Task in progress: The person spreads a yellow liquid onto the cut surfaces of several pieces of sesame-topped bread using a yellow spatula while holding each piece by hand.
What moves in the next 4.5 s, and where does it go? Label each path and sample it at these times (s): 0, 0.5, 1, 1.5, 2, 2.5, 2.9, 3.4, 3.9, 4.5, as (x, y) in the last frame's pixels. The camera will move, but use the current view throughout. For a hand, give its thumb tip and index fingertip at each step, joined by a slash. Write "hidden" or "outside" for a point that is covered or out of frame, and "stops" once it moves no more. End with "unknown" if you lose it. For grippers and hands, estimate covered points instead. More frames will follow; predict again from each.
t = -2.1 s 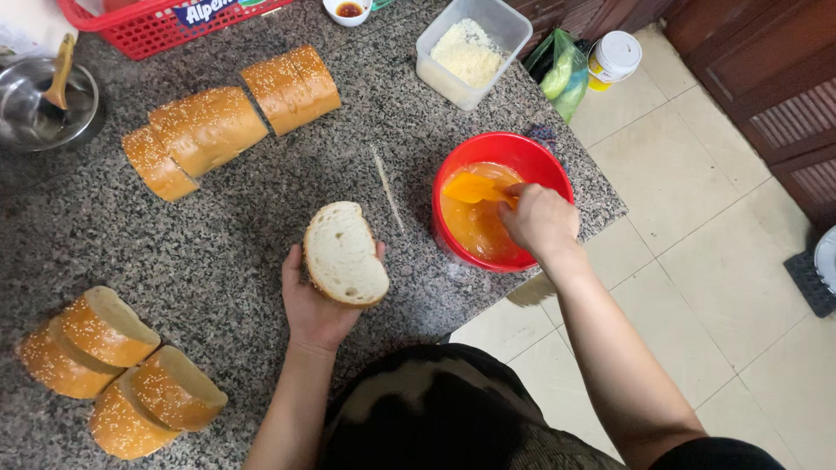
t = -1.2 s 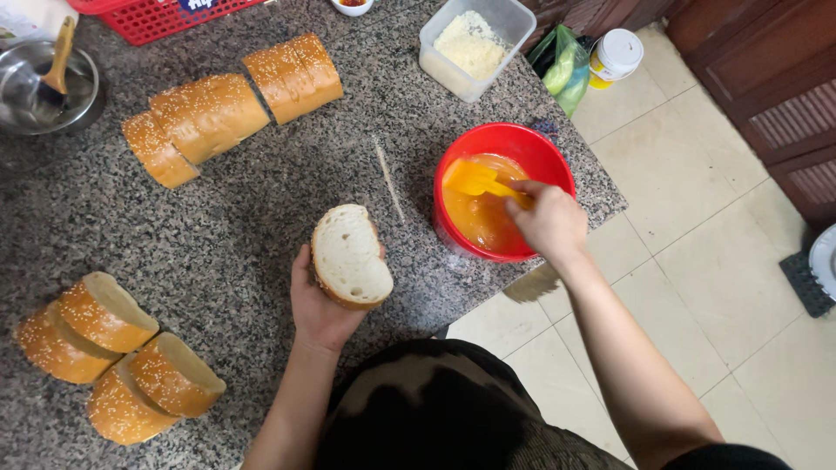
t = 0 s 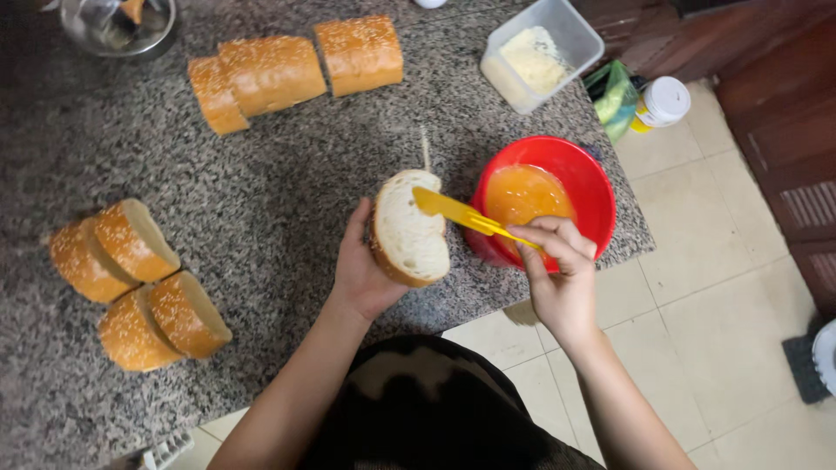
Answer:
sesame bread slice: (410, 228) (392, 217) (402, 221) (407, 232) (407, 231) (407, 231) (415, 231) (422, 230) (393, 210) (406, 222)
yellow spatula: (477, 221) (488, 239) (471, 251) (470, 207) (496, 189) (622, 187) (568, 240) (525, 239) (474, 276) (565, 231)
left hand: (365, 200)/(420, 189) (351, 189)/(401, 179) (356, 190)/(412, 182) (363, 197)/(416, 185) (361, 198)/(413, 187) (358, 200)/(413, 190) (372, 204)/(420, 197) (376, 201)/(425, 193) (346, 187)/(396, 172) (361, 196)/(407, 187)
right hand: (518, 245)/(511, 229) (549, 250)/(525, 240) (507, 263)/(496, 247) (506, 225)/(507, 209) (532, 213)/(535, 201) (640, 227)/(642, 214) (597, 276)/(597, 263) (550, 276)/(542, 255) (511, 309)/(503, 281) (584, 246)/(592, 234)

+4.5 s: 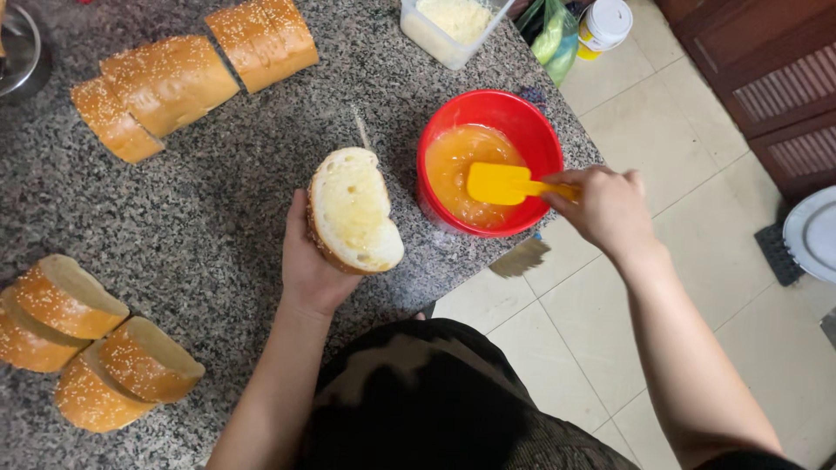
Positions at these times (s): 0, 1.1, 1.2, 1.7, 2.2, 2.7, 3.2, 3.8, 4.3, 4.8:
sesame bread slice: (354, 211) (349, 218) (354, 214) (329, 206) (367, 224) (368, 233) (368, 230) (367, 232) (337, 227) (300, 241)
yellow spatula: (522, 187) (488, 185) (469, 196) (478, 222) (427, 238) (413, 189) (467, 150) (442, 192) (521, 170) (487, 183)
left hand: (300, 195)/(347, 175) (297, 203)/(340, 182) (302, 200)/(347, 176) (275, 196)/(317, 167) (315, 196)/(371, 181) (319, 199)/(371, 184) (316, 202)/(370, 185) (318, 201)/(367, 182) (290, 210)/(318, 195) (283, 243)/(267, 249)
right hand: (543, 199)/(550, 184) (523, 202)/(515, 181) (505, 213)/(499, 193) (524, 222)/(515, 206) (470, 233)/(456, 220) (459, 192)/(452, 178) (510, 172)/(508, 157) (480, 212)/(473, 196) (549, 185)/(551, 175) (511, 194)/(522, 182)

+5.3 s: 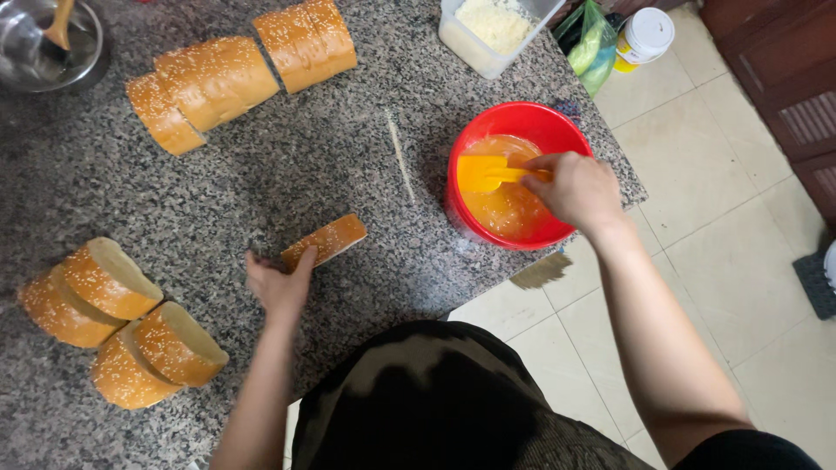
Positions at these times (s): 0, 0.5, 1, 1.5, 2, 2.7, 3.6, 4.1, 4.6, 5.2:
sesame bread slice: (325, 243) (326, 247) (329, 248) (335, 252) (339, 255) (361, 222) (368, 233) (362, 240) (360, 234) (312, 214)
yellow spatula: (503, 174) (500, 176) (504, 176) (503, 171) (503, 166) (430, 217) (450, 250) (429, 186) (466, 146) (463, 241)
left hand: (311, 253)/(245, 255) (323, 242)/(293, 206) (341, 258)/(309, 210) (351, 277)/(319, 219) (355, 282)/(329, 227) (293, 211)/(367, 186) (303, 226)/(379, 200) (294, 238)/(370, 200) (293, 242)/(370, 200) (244, 240)/(319, 184)
right hand: (524, 183)/(534, 170) (514, 183)/(527, 173) (526, 186)/(538, 177) (527, 182)/(535, 174) (527, 177)/(532, 168) (475, 230)/(470, 215) (493, 252)/(483, 234) (477, 192)/(474, 179) (508, 168)/(506, 152) (505, 250)/(495, 236)

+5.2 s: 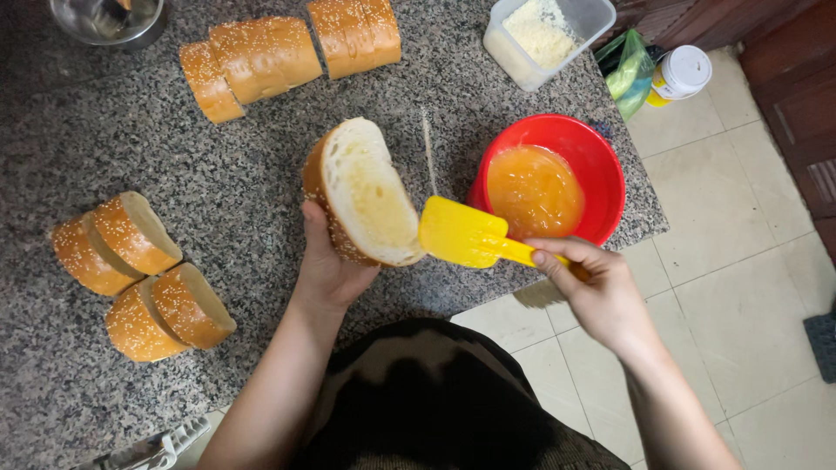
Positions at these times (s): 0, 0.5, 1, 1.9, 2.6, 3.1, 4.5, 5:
sesame bread slice: (364, 193) (382, 202) (390, 208) (399, 216) (369, 194) (343, 187) (371, 192) (330, 223)
yellow spatula: (496, 244) (503, 215) (487, 206) (490, 177) (426, 230) (417, 246) (434, 202) (410, 208)
left hand: (301, 205)/(372, 166) (322, 211)/(392, 178) (337, 213)/(403, 182) (346, 220)/(409, 189) (317, 201)/(373, 167) (288, 199)/(343, 159) (374, 205)/(352, 171) (319, 214)/(320, 207)
right hand: (537, 259)/(528, 244) (543, 231)/(535, 217) (526, 226)/(519, 211) (526, 206)/(523, 189) (480, 262)/(473, 240) (475, 267)/(467, 250) (459, 242)/(453, 222) (437, 251)/(431, 232)

